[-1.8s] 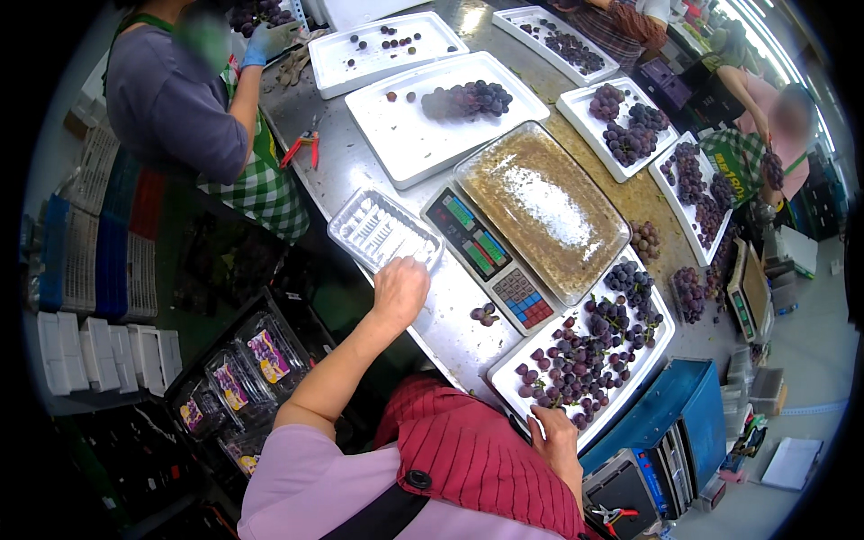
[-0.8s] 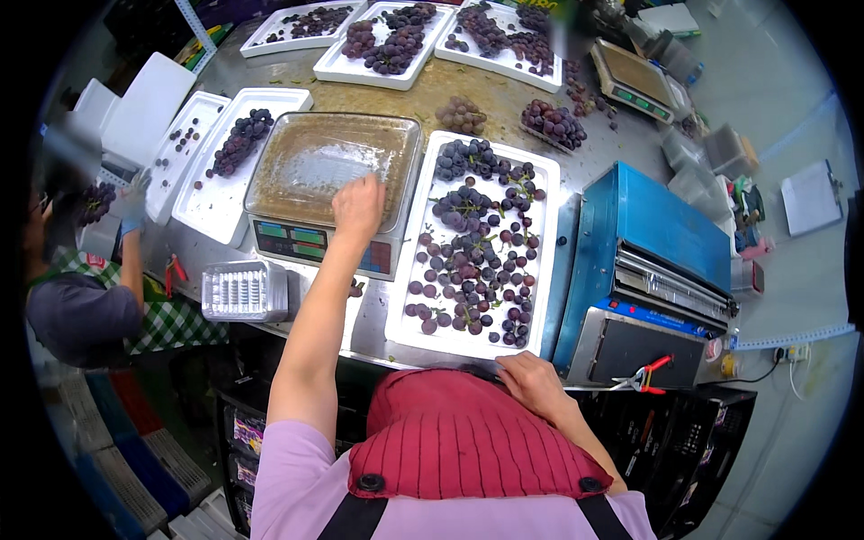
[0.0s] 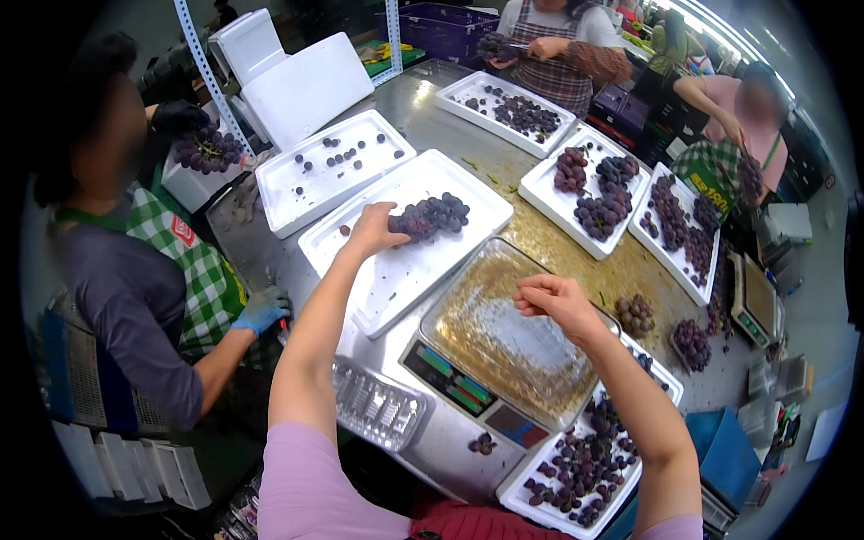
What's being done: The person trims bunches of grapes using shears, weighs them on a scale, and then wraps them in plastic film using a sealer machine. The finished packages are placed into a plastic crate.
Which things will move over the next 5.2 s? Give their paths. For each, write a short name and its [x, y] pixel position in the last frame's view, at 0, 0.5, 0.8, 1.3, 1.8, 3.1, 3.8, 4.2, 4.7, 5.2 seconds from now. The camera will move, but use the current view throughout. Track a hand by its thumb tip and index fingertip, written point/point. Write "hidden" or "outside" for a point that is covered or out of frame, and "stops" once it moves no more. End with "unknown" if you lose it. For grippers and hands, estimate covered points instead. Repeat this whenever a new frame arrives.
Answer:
large bunch of purple grapes: [425, 219] [425, 218] [419, 216] [434, 201] [552, 303] [637, 452] [638, 453] [646, 463] [646, 464] [679, 444]
left hand: [405, 241]/[396, 205] [424, 241]/[427, 196] [421, 227]/[424, 200] [416, 197]/[443, 196] [516, 281]/[586, 280] [634, 439]/[656, 441] [637, 439]/[658, 438] [637, 456]/[658, 451] [632, 467]/[649, 454] [690, 449]/[688, 422]
right hand: [525, 291]/[517, 289] [472, 264]/[465, 266] [465, 267]/[459, 272] [506, 280]/[496, 280] [624, 411]/[610, 402] [631, 498]/[647, 482] [613, 506]/[635, 494] [633, 493]/[655, 484] [645, 488]/[677, 470] [701, 444]/[696, 417]

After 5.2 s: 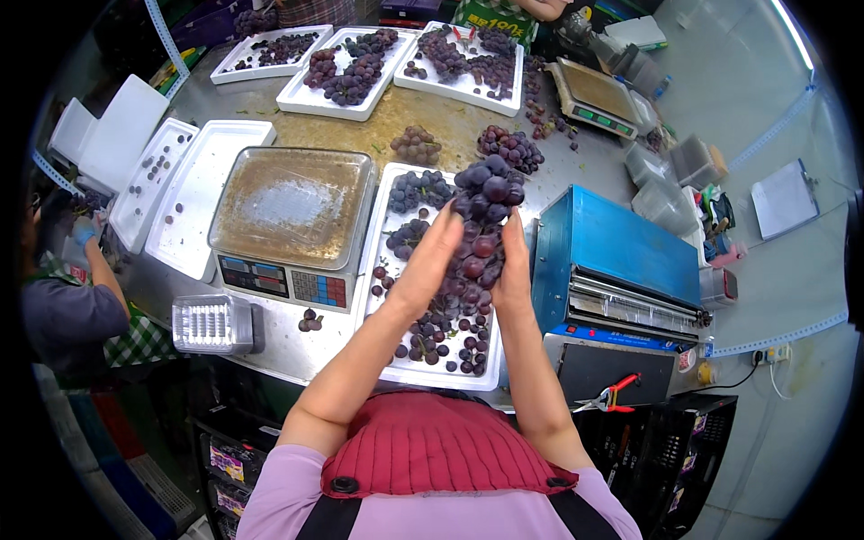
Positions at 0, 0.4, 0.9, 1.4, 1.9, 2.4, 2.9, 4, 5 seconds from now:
large bunch of purple grapes: [481, 232] [500, 233] [498, 246] [488, 252] [477, 257] [433, 289] [433, 323] [387, 351] [403, 341]
red-handled shears: [607, 398] [607, 398] [607, 398] [607, 398] [607, 398] [607, 398] [600, 400] [494, 382] [480, 353]
left hand: [455, 220]/[465, 201] [431, 222]/[451, 209] [467, 330]/[459, 308] [480, 307]/[469, 288] [469, 302]/[419, 233] [404, 278]/[425, 257] [394, 280]/[461, 290] [366, 330]/[419, 332] [378, 327]/[423, 323]
right hand: [509, 221]/[498, 200] [544, 219]/[496, 202] [539, 233]/[484, 216] [526, 243]/[480, 228] [507, 259]/[481, 238] [451, 299]/[479, 262] [612, 409]/[617, 368] [514, 403]/[519, 384] [495, 367]/[502, 358]

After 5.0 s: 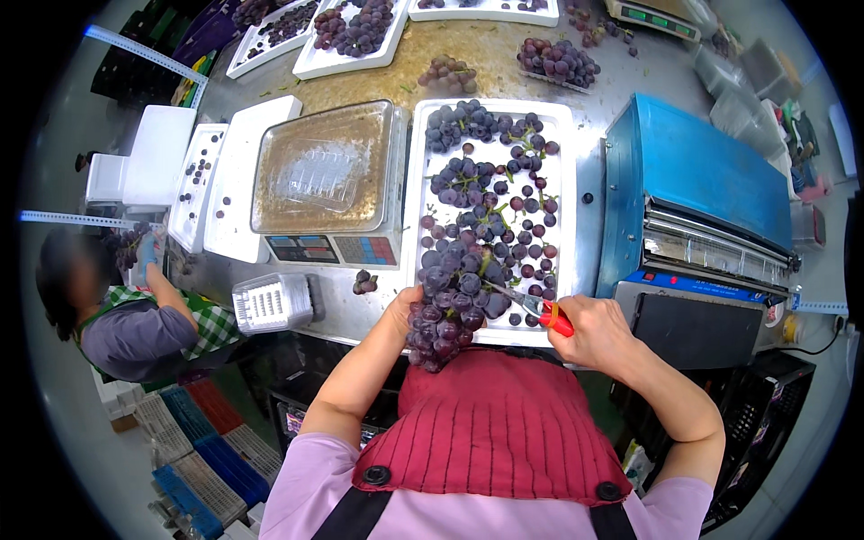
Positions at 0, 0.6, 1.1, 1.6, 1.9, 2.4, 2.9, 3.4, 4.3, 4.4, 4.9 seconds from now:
large bunch of purple grapes: [452, 300] [456, 282] [465, 271] [445, 267] [353, 226] [304, 170] [303, 170] [309, 178] stops
red-handled shears: [539, 309] [570, 287] [540, 266] [510, 267] [506, 270] [482, 263] [456, 253] [433, 260] [416, 266] [422, 270] [417, 253]
left hand: [419, 289]/[477, 275] [420, 253]/[478, 253] [427, 253]/[470, 235] [420, 261]/[459, 240] [334, 238]/[382, 188] [294, 172]/[334, 155] [296, 178]/[343, 167] [300, 190]/[354, 168] [286, 152]/[308, 117] [262, 139]/[277, 113] [244, 156]/[265, 156]
right hand: [556, 327]/[565, 315] [579, 304]/[588, 304] [528, 292]/[529, 278] [500, 286]/[501, 271] [502, 281]/[502, 266] [478, 283]/[481, 270] [451, 280]/[457, 268] [429, 287]/[435, 278] [421, 292]/[428, 285] [427, 292]/[433, 285] [436, 272]/[437, 265]

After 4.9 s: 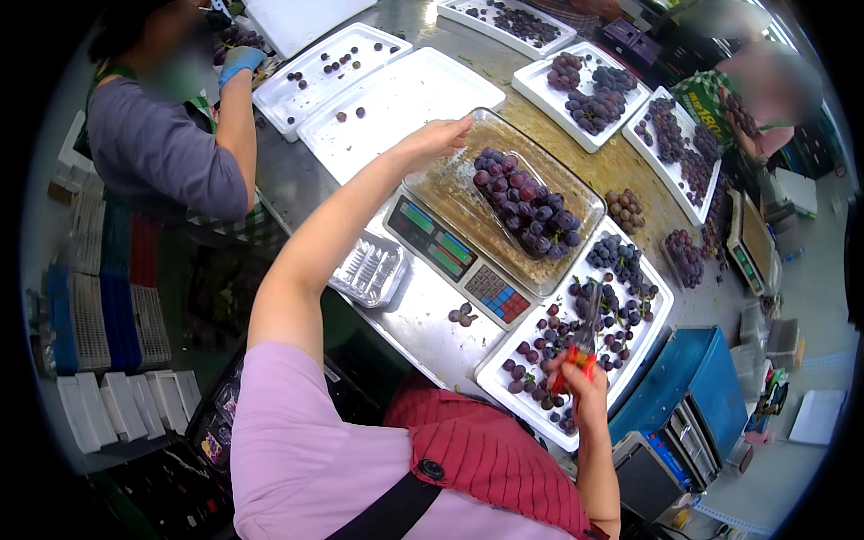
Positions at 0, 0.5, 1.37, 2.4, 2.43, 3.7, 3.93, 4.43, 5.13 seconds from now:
clear plastic punnet: [518, 205] [515, 206] [516, 228] stops
large bunch of purple grapes: [525, 204] [526, 204] [527, 221] [537, 211] [536, 210] [524, 218] stops
red-handled shears: [582, 350] [587, 282] [591, 250] [614, 267] [613, 266] [597, 248] [600, 242] [629, 275] [613, 262]
left hand: [470, 115]/[464, 127] [479, 130]/[482, 142] [471, 170]/[465, 170] [566, 230]/[587, 219] [566, 229]/[587, 220] [563, 226]/[579, 225] stops
right hand: [568, 364]/[561, 355] [578, 285]/[564, 279] [587, 242]/[575, 247] [619, 285]/[634, 317] [618, 283]/[634, 315] [587, 253]/[594, 275] [594, 256]/[619, 284] [639, 298]/[656, 292] [638, 289]/[646, 278]

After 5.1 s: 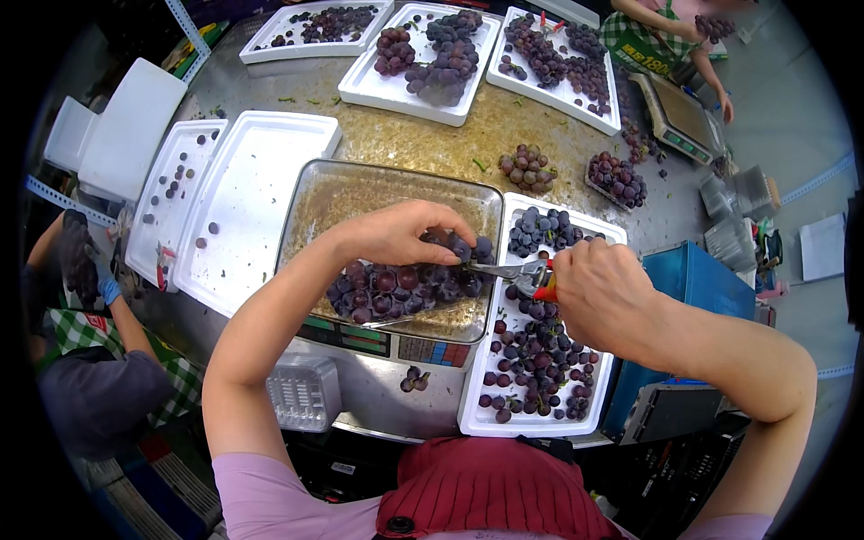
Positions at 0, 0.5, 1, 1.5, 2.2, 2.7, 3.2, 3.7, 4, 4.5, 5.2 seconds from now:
clear plastic punnet: [404, 292] [404, 292] [404, 292] [404, 292] [404, 292] [404, 292] [404, 292] [404, 292] [404, 292] [377, 283] [379, 279]
large bunch of purple grapes: [408, 281] [407, 281] [410, 280] [413, 277] [411, 285] [396, 279] [396, 279] [396, 279] [396, 279] [365, 279] [363, 274]
red-handled shears: [535, 277] [529, 274] [525, 275] [532, 279] [585, 275] [608, 355] [590, 362] [580, 359] [583, 363] [613, 402] [582, 400]
small cluster of dark grapes: hidden hidden hidden hidden [495, 237] [539, 336] stops
left hand: [453, 264]/[469, 245] [453, 264]/[471, 245] [431, 286]/[447, 213] [432, 295]/[447, 228] [425, 294]/[445, 253] [361, 236]/[363, 189] [253, 324]/[270, 319] [294, 309]/[307, 323] [352, 293]/[342, 263] [297, 268]/[294, 253] [336, 182]/[346, 198]
right hand: [579, 295]/[583, 276] [572, 293]/[575, 279] [583, 293]/[587, 277] [577, 299]/[585, 281] [629, 300]/[635, 286] [614, 371]/[633, 359] [586, 375]/[604, 364] [580, 378]/[595, 370] [588, 382]/[603, 365] [608, 421]/[621, 395] [577, 417]/[570, 394]

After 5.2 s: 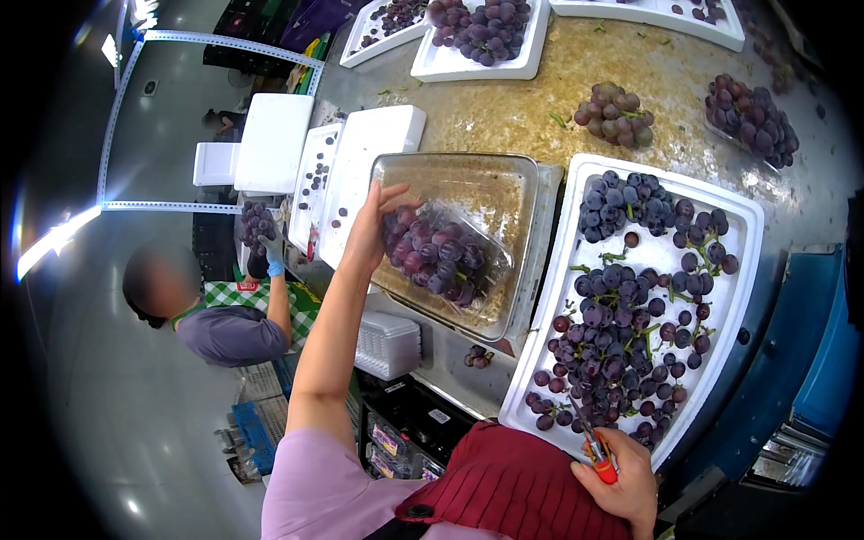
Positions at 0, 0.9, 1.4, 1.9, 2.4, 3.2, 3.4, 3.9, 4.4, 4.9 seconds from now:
red-handled shears: [598, 452] [516, 439] [526, 448] [540, 450] [562, 420] [544, 338] [544, 332] [542, 316] [540, 315] [594, 390]
left hand: [375, 180]/[408, 185] outside outside [466, 295]/[454, 291] [472, 287]/[459, 285] [476, 285]/[466, 283] [476, 287]/[464, 285] [474, 287]/[463, 285] [475, 287]/[465, 286] [520, 384]/[511, 385]
right hand: [573, 468]/[593, 436] [518, 455]/[533, 435] [526, 464]/[544, 446] [533, 465]/[555, 449] [540, 437]/[569, 420] [530, 364]/[573, 352] [529, 359]/[573, 346] [534, 344]/[567, 323] [541, 338]/[568, 324] [582, 415]/[616, 400]

